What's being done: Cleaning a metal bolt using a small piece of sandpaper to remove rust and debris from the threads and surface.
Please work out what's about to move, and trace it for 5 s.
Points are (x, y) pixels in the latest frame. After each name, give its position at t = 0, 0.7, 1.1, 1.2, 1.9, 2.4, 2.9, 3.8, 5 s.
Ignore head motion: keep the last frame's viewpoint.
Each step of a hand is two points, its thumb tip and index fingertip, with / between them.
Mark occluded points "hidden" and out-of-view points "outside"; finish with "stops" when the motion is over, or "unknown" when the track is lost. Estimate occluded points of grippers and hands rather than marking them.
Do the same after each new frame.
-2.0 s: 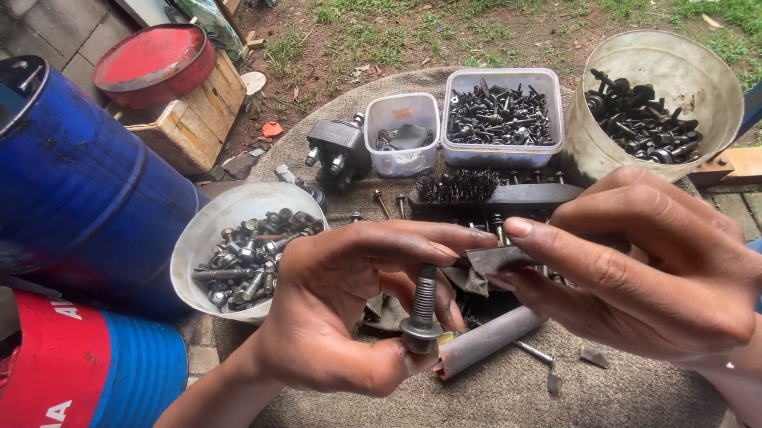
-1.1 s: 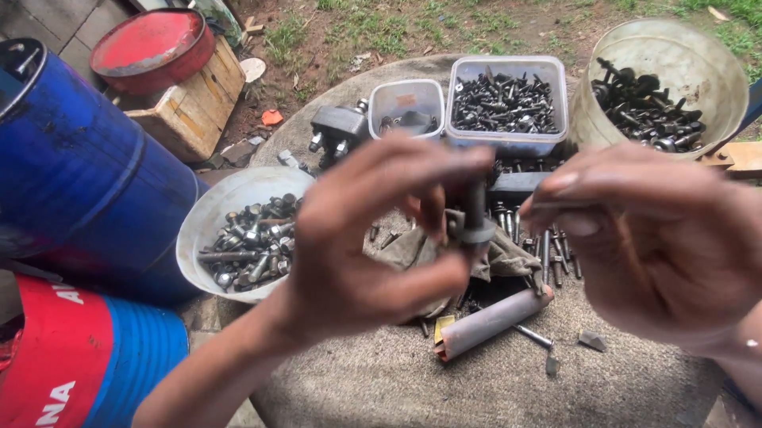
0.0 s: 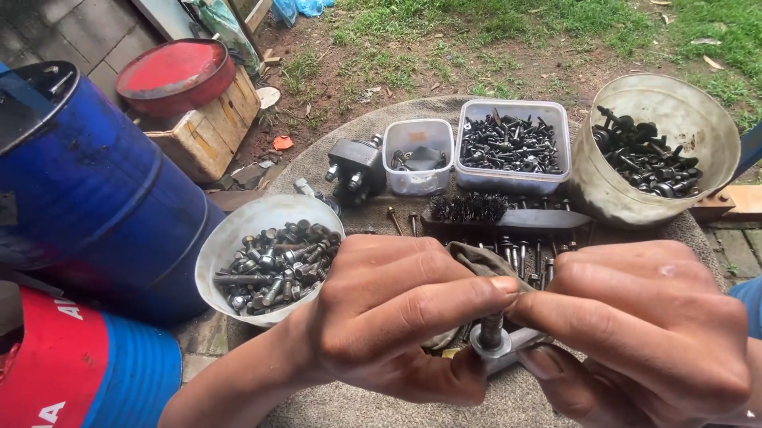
steel flange bolt: (491, 331) (489, 327) (485, 330) (485, 339) (478, 314) (482, 292) (474, 282) (509, 316) (478, 303)
small folded gray sandpaper piece: (524, 333) (521, 333) (526, 318) (528, 323) (519, 312) (510, 299) (508, 287) (536, 313) (520, 300)
left hand: (488, 363)/(508, 284) (493, 350)/(504, 280) (493, 341)/(498, 280) (498, 346)/(501, 287) (479, 320)/(489, 260) (478, 302)/(494, 244) (478, 294)/(482, 236) (506, 338)/(509, 256) (485, 314)/(487, 258)
right hand: (533, 344)/(518, 300) (520, 343)/(515, 296) (534, 332)/(533, 290) (530, 344)/(529, 297) (521, 340)/(530, 280) (522, 302)/(516, 266) (509, 306)/(503, 250) (533, 341)/(489, 302) (528, 323)/(528, 268)

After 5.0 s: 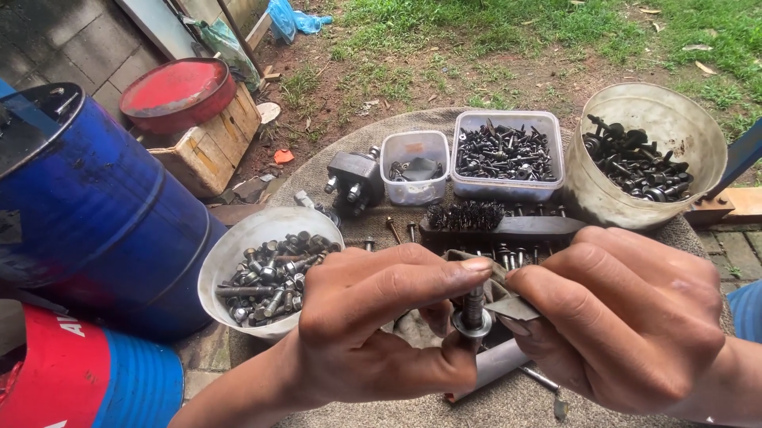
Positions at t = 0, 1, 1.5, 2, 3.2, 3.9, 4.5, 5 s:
steel flange bolt: (473, 311) (468, 300) (463, 288) (461, 281) (478, 311) (478, 306) (476, 303) (470, 299)
small folded gray sandpaper piece: (513, 308) (506, 305) (492, 296) (523, 286) (518, 311) (515, 310) (505, 309) (515, 279)
left hand: (480, 322)/(479, 267) (459, 308)/(474, 255) (467, 289)/(471, 245) (447, 296)/(466, 240) (493, 326)/(482, 269) (478, 309)/(486, 269) (492, 306)/(481, 261) (471, 298)/(469, 260)
right hand: (521, 330)/(521, 276) (517, 315)/(519, 270) (507, 306)/(500, 252) (518, 294)/(522, 252) (524, 328)/(515, 262) (522, 327)/(513, 263) (508, 326)/(510, 259) (515, 293)/(521, 243)

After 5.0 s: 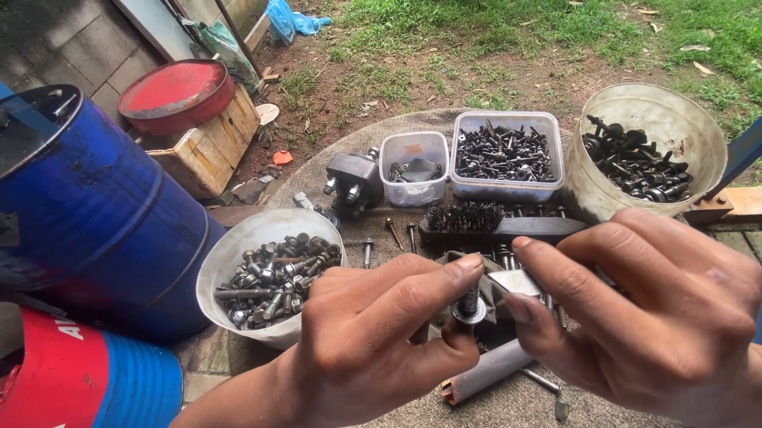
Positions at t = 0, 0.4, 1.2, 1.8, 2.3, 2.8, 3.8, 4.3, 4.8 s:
steel flange bolt: (469, 303) (472, 302) (487, 336) (480, 322) (477, 315) (475, 328) (474, 348) (471, 340) (448, 334)
small folded gray sandpaper piece: (514, 283) (531, 305) (524, 267) (540, 258) (520, 316) (529, 296) (545, 277) (545, 280) (533, 233)
left hand: (470, 301)/(468, 264) (484, 320)/(471, 263) (498, 348)/(494, 290) (529, 350)/(482, 273) (490, 322)/(479, 271) (471, 346)/(485, 275) (513, 373)/(488, 291) (466, 372)/(477, 284) (461, 387)/(465, 279)
right hand: (515, 297)/(520, 247) (481, 352)/(500, 290) (525, 288)/(497, 289) (563, 270)/(509, 262) (542, 344)/(502, 265) (546, 322)/(518, 241) (573, 286)/(533, 249) (566, 295)/(535, 237) (528, 248)/(559, 214)

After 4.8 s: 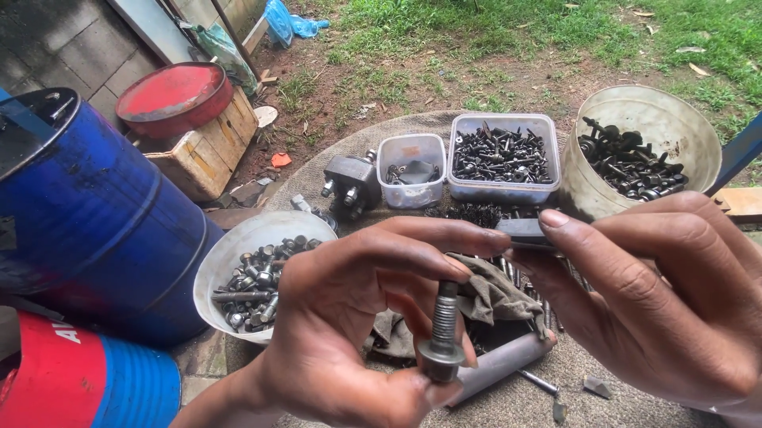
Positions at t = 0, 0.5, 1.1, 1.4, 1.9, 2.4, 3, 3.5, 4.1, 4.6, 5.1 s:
steel flange bolt: (443, 333) (462, 304) (474, 326) (474, 324) (474, 342) (475, 331) (471, 312) (476, 332) (476, 330) (480, 334) (477, 327)
small folded gray sandpaper piece: (527, 233) (547, 302) (518, 332) (517, 330) (514, 346) (503, 334) (503, 320) (522, 322) (515, 333) (508, 341) (507, 330)
left hand: (456, 386)/(460, 279) (474, 320)/(462, 261) (488, 334)/(479, 281) (477, 337)/(486, 280) (479, 342)/(494, 298) (482, 348)/(488, 283) (471, 320)/(483, 272) (485, 346)/(489, 288) (483, 347)/(493, 289) (484, 340)/(495, 298) (487, 334)/(493, 283)
right hand: (523, 248)/(553, 214) (527, 332)/(521, 249) (529, 362)/(506, 299) (522, 356)/(508, 298) (521, 370)/(507, 315) (506, 358)/(502, 307) (498, 343)/(512, 291) (513, 348)/(520, 296) (514, 355)/(521, 304) (510, 361)/(515, 308) (500, 351)/(512, 303)

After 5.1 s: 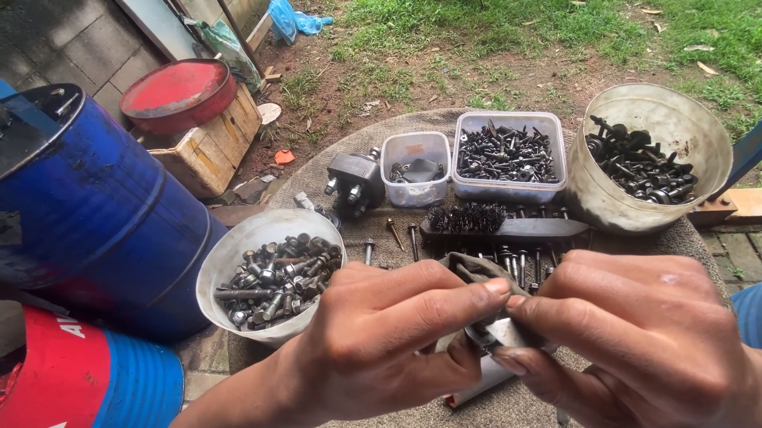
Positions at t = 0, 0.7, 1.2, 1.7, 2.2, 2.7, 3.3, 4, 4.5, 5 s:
steel flange bolt: (482, 329) (478, 323) (477, 322) (476, 320) (476, 323) (471, 316) (474, 317) (473, 321) stops
left hand: (492, 336)/(499, 285) (491, 331)/(494, 278) (484, 330)/(486, 279) (493, 329)/(487, 273) (492, 335)/(485, 276) (471, 318)/(479, 271) (474, 321)/(482, 271) (474, 313)/(486, 271) (464, 303)/(488, 270) (475, 312)/(488, 274)
right hand: (505, 354)/(517, 305) (499, 349)/(519, 306) (498, 345)/(522, 302) (495, 343)/(518, 305) (496, 346)/(505, 299) (502, 344)/(493, 302) (503, 342)/(510, 305) stops

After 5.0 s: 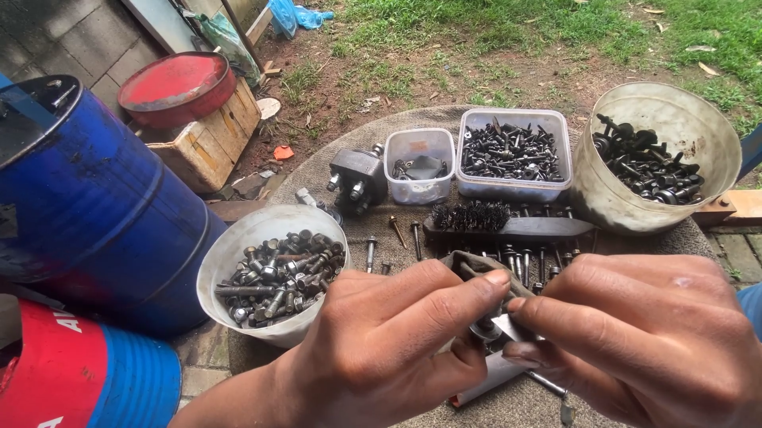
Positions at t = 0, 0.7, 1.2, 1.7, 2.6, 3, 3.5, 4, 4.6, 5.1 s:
steel flange bolt: (485, 326) (482, 317) (478, 358) (468, 373) (473, 311) (482, 330) (474, 328) (464, 276) (491, 306) (488, 328)
small folded gray sandpaper piece: (512, 328) (509, 319) (564, 295) (570, 298) (521, 314) (584, 309) (614, 277) (569, 261) (561, 291) (528, 326)
left hand: (482, 313)/(498, 275) (478, 314)/(492, 272) (473, 381)/(493, 303) (481, 422)/(490, 316) (454, 321)/(482, 269) (464, 364)/(498, 281) (480, 381)/(493, 287) (445, 302)/(468, 238) (493, 323)/(497, 262) (493, 341)/(495, 283)
right hand: (513, 346)/(515, 306) (504, 336)/(513, 293) (569, 306)/(543, 279) (573, 306)/(545, 284) (528, 318)/(512, 281) (506, 308)/(525, 263) (528, 277)/(539, 258) (498, 296)/(503, 276) (499, 336)/(510, 312) (553, 349)/(505, 309)

